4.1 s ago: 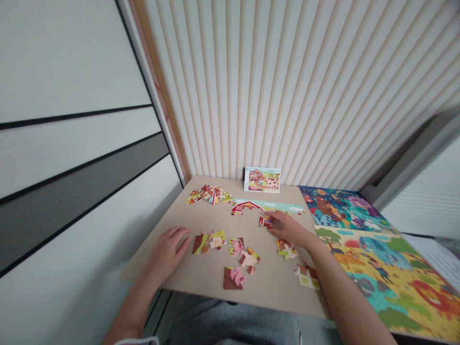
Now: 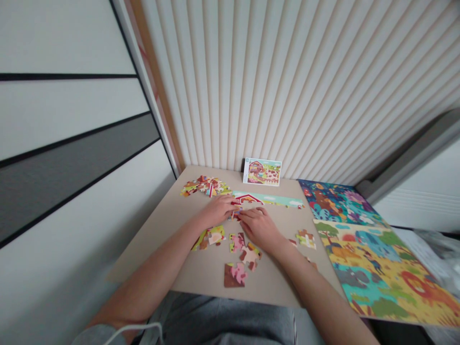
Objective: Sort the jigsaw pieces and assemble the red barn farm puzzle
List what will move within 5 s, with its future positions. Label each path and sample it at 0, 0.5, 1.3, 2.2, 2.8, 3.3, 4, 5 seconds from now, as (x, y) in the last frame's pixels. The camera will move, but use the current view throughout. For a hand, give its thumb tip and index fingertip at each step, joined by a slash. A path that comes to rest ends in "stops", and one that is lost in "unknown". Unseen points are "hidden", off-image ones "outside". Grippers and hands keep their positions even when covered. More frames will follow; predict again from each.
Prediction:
yellow-green sheep puzzle piece: (216, 235) (216, 235) (216, 235) (216, 235) (216, 235) (225, 241) (249, 227) (243, 237)
cream and brown puzzle piece: (250, 255) (250, 255) (265, 243) (278, 240) stops
left hand: (234, 210)/(242, 211) (235, 211)/(241, 208) (233, 212)/(242, 211) (233, 212)/(241, 210) (222, 202)/(233, 197) (229, 212)/(239, 211) (234, 236)/(239, 235) (236, 235)/(241, 231)
right hand: (242, 222)/(236, 220) (249, 225)/(236, 218) (260, 237)/(251, 223) (265, 223)/(259, 222) (231, 252)/(223, 243) (227, 256)/(226, 234) (258, 223)/(251, 224) (248, 242)/(241, 229)

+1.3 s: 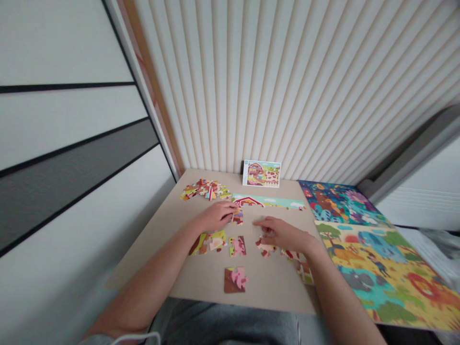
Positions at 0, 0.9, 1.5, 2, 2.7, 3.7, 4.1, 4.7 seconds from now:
yellow-green sheep puzzle piece: (217, 241) (217, 241) (217, 241) (225, 245) (249, 231) (243, 240) (245, 252) (237, 240)
cream and brown puzzle piece: (266, 246) (279, 244) stops
left hand: (233, 215)/(242, 214) (233, 215)/(241, 213) (222, 205)/(233, 200) (229, 215)/(239, 214) (235, 240)/(239, 239) (236, 239)/(242, 234) (237, 242)/(232, 240) (232, 217)/(237, 216)
right hand: (260, 240)/(251, 226) (265, 226)/(259, 225) (231, 257)/(223, 248) (227, 261)/(225, 238) (258, 226)/(251, 228) (249, 245)/(241, 232) (250, 242)/(243, 231) (239, 250)/(240, 232)

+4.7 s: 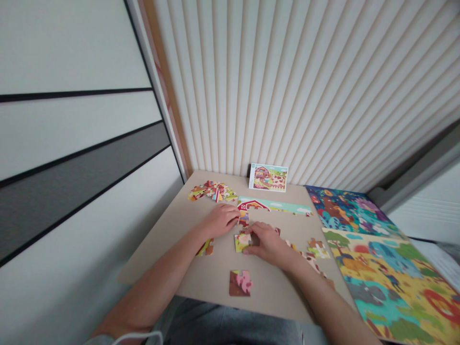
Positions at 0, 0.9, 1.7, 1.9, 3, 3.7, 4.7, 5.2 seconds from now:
yellow-green sheep puzzle piece: (243, 242) (239, 234) stops
pig in mud corner puzzle piece: (240, 283) (240, 283) (239, 273) (237, 259) (236, 249) (240, 252) stops
pink pig and grass puzzle piece: (276, 232) (276, 232) (276, 232) (276, 232) (276, 232) (276, 232) (272, 234) (257, 248)
left hand: (238, 220)/(243, 218) (239, 225)/(244, 219) (238, 226)/(244, 219) (238, 227)/(245, 218) (234, 245)/(246, 218) (237, 243)/(246, 217) stops
right hand: (244, 253)/(245, 235) (245, 242)/(244, 234) (245, 285)/(244, 268) (244, 265)/(244, 256) (242, 253)/(244, 256) (268, 281)/(268, 283) (274, 230)/(276, 231) (263, 244)/(258, 240)

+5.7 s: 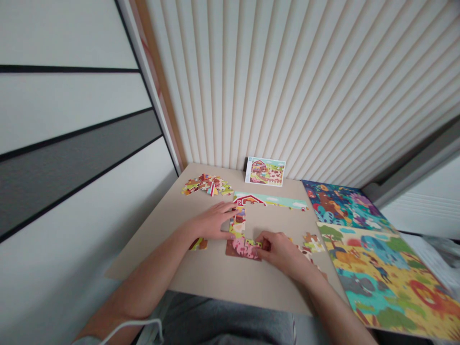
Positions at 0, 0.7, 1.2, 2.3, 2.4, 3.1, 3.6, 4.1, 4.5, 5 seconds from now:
brown and green edge puzzle piece: (199, 243) (199, 243) (199, 243) (200, 240) (198, 240) (265, 252) (267, 252) (264, 253) (269, 252) (269, 252)
fence corner puzzle piece: (320, 281) (320, 281) (320, 281) (300, 244) stops
left hand: (234, 239)/(242, 212) (234, 240)/(243, 212) (234, 238)/(243, 213) (199, 247)/(201, 229) (199, 246)/(201, 228) (260, 259)/(256, 245) (254, 267)/(263, 257) (256, 268)/(265, 256) (253, 265)/(262, 257) (256, 273)/(266, 265)
right hand: (257, 250)/(259, 248) (248, 256)/(248, 256) (281, 292)/(274, 288) (301, 260)/(301, 242) (303, 262)/(303, 245) (273, 258)/(268, 247) (279, 251)/(276, 240) (272, 253)/(274, 244) (305, 249)/(300, 242) (303, 254)/(299, 247)

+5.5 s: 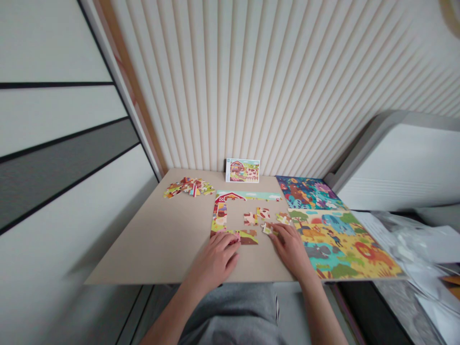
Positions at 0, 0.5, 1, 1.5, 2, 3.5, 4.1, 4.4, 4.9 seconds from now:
green fence edge puzzle piece: (283, 218) (283, 218) (283, 218) (283, 218) (283, 218) (283, 218) (283, 218) (281, 218) (264, 235)
fence corner puzzle piece: (268, 228) (263, 235) (264, 237) (264, 236) (264, 236) (274, 235) (277, 235) (277, 235) hidden
right hand: (274, 235)/(270, 225) (270, 241)/(263, 231) (269, 245)/(260, 238) (270, 244)/(261, 237) (270, 245)/(259, 238) (281, 231)/(279, 232) (287, 223)/(285, 216) (284, 225)/(282, 214) (272, 244)/(262, 235)

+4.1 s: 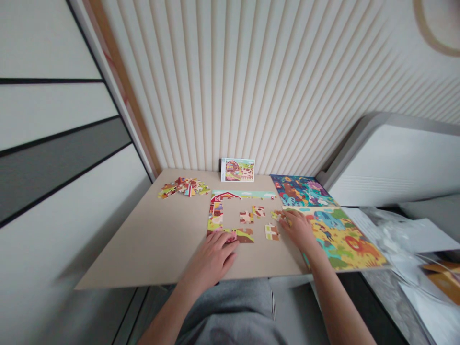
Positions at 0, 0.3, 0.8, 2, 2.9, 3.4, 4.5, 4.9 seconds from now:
green fence edge puzzle piece: (278, 216) (276, 215) (259, 233) stops
fence corner puzzle piece: (272, 232) (272, 232) hidden (276, 230) (282, 228) (278, 231) (275, 233) (273, 234)
right hand: (282, 220)/(280, 213) (279, 222)/(277, 212) (268, 241)/(258, 232) (279, 237)/(276, 223) (285, 227)/(281, 219) (283, 229)/(281, 221) (276, 235)/(275, 232) (272, 240)/(265, 235)

